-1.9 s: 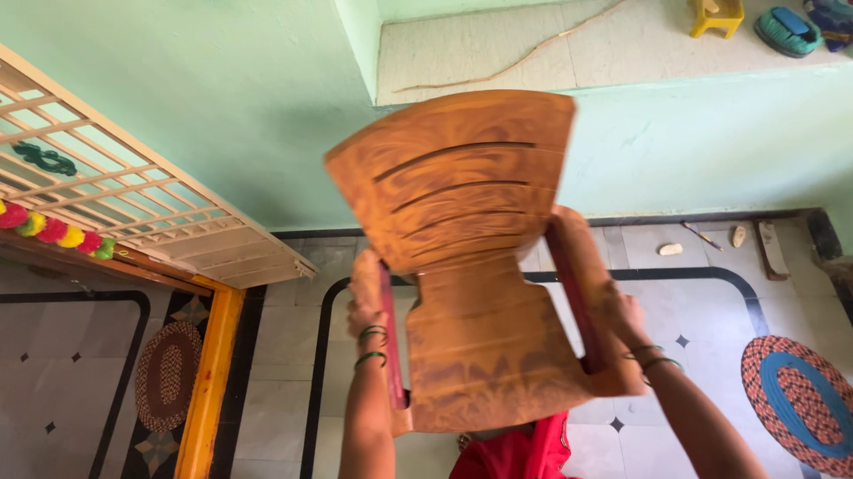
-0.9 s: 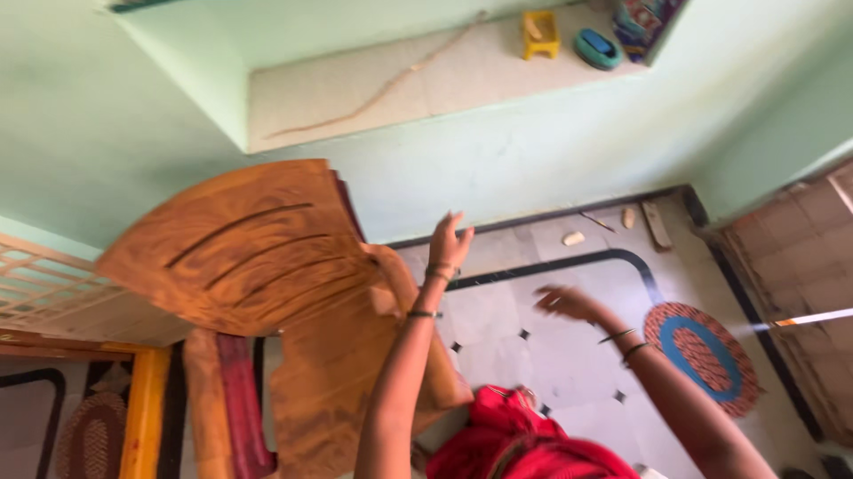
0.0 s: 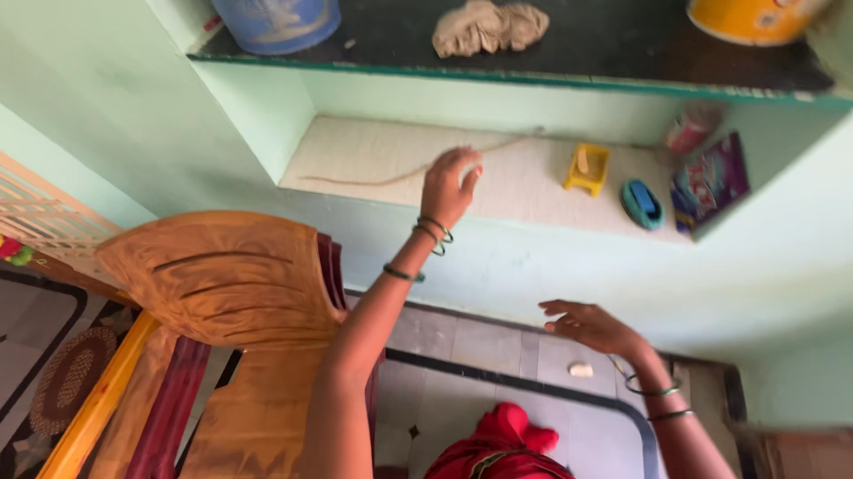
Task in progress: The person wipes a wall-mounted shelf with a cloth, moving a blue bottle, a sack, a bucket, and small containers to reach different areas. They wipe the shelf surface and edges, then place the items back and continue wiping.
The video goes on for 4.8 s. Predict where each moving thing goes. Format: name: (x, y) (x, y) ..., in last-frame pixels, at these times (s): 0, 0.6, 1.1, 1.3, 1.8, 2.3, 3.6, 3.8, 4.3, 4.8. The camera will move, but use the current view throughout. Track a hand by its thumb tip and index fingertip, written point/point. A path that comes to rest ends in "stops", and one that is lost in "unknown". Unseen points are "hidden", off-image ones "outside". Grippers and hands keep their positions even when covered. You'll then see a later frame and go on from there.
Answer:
beige cloth: (489, 28) (489, 28) (492, 44) (493, 38) outside outside (530, 17) outside (567, 19) (461, 121)
left hand: (479, 163)/(479, 150) (475, 35)/(474, 30) (382, 44)/(367, 22) (386, 30)/outside (391, 16)/outside (397, 26)/outside (389, 4)/outside (358, 7)/outside (329, 79)/(323, 62) (348, 145)/(343, 144)
right hand: (553, 323)/(547, 309) (552, 14)/outside (517, 33)/(485, 30) (511, 36)/(480, 30) outside outside (559, 23)/(557, 7) (404, 16)/outside (545, 57)/(546, 42) (483, 124)/(470, 112)

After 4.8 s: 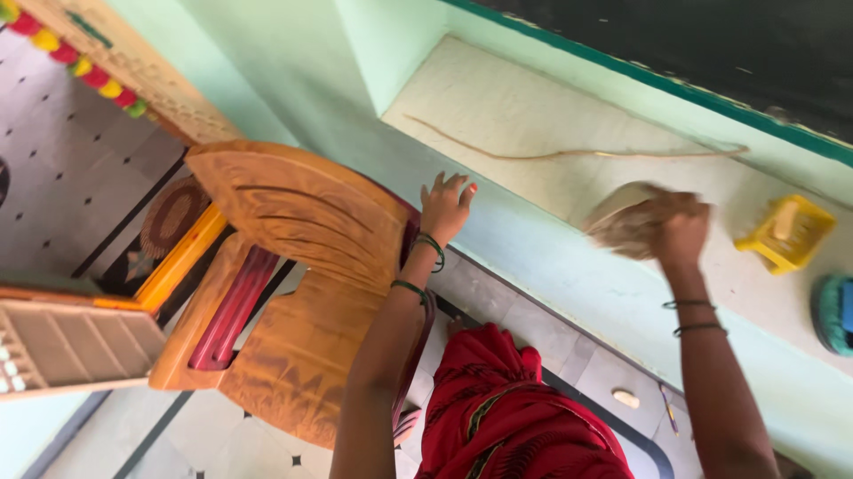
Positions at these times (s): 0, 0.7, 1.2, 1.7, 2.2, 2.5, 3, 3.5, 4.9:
beige cloth: (629, 220) (689, 202) stops
long thin stick: (566, 153) (566, 153) (566, 153) (580, 150) (598, 162) (713, 314) outside hidden hidden
left hand: (472, 185)/(466, 176) (439, 212)/(438, 213) (439, 198)/(424, 196) (497, 198)/(485, 190) (560, 261)/(566, 259) (584, 334)/(580, 319) (574, 383)/(574, 367) (587, 354)/(586, 336) outside
right hand: (650, 220)/(642, 201) (434, 248)/(439, 242) (446, 237)/(451, 221) (546, 168)/(547, 161) (538, 213)/(532, 199) (667, 357)/(662, 340) outside (752, 446)/(753, 435) unknown

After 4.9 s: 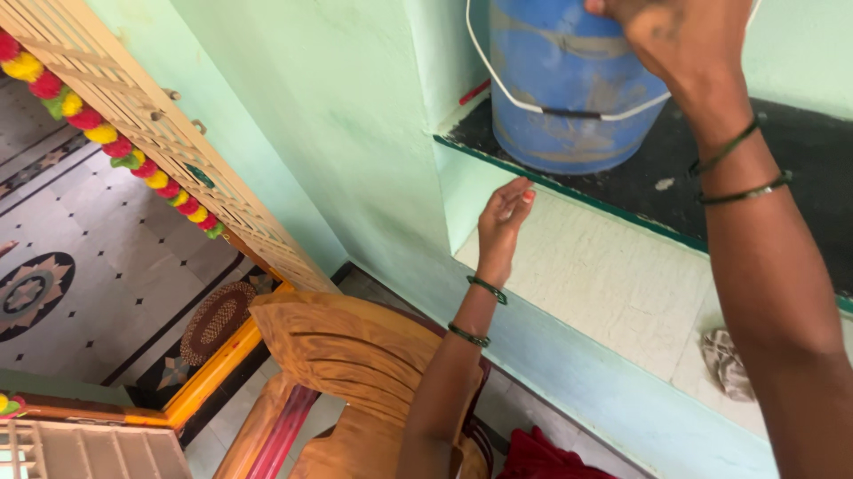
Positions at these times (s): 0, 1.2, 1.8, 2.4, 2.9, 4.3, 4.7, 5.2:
beige cloth: (726, 362) (726, 362) (726, 362) (726, 362) (682, 334) (632, 311) (529, 226) (559, 276)
blue plastic bucket: hidden (517, 246) (592, 305) (558, 283) (526, 253) (556, 248) (558, 252) (579, 267)
left hand: (529, 196)/(524, 179) (430, 344)/(457, 322) (501, 352)/(528, 344) (498, 307)/(511, 307) (511, 335)/(515, 331) (544, 288)/(552, 271) (549, 295)/(551, 283) (523, 292)/(532, 290)

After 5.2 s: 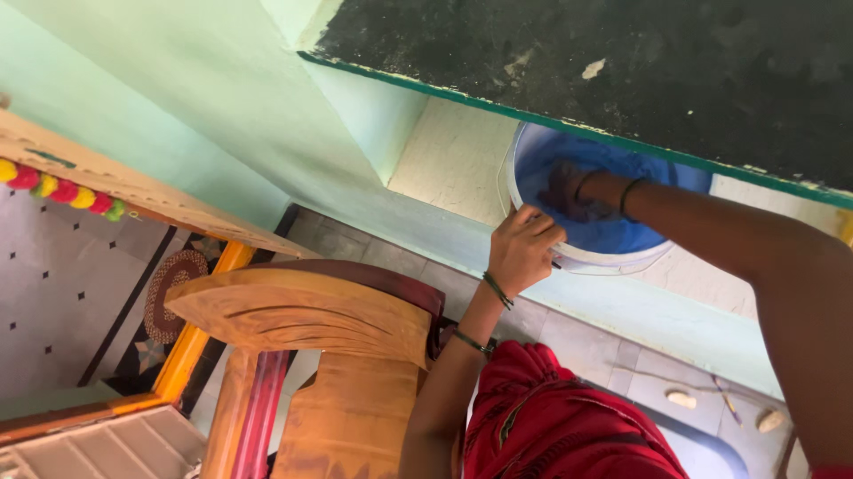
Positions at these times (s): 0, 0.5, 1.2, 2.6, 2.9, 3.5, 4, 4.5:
beige cloth: (566, 197) (582, 217) (613, 173) (616, 169) (613, 171) (617, 171) (599, 163) (609, 169)
left hand: (547, 242)/(559, 240) (548, 238)/(556, 234) (599, 205)/(583, 158) (586, 179)/(569, 126) (576, 177)/(571, 118) (578, 148)/(578, 127) (583, 148)/(570, 136) (584, 129)/(591, 121)
right hand: (570, 212)/(549, 198) (569, 223)/(565, 211) (622, 179)/(613, 153) (597, 148)/(587, 141) (591, 153)/(574, 151) (594, 171)/(586, 183) (580, 194)/(602, 184) (593, 151)/(584, 174)

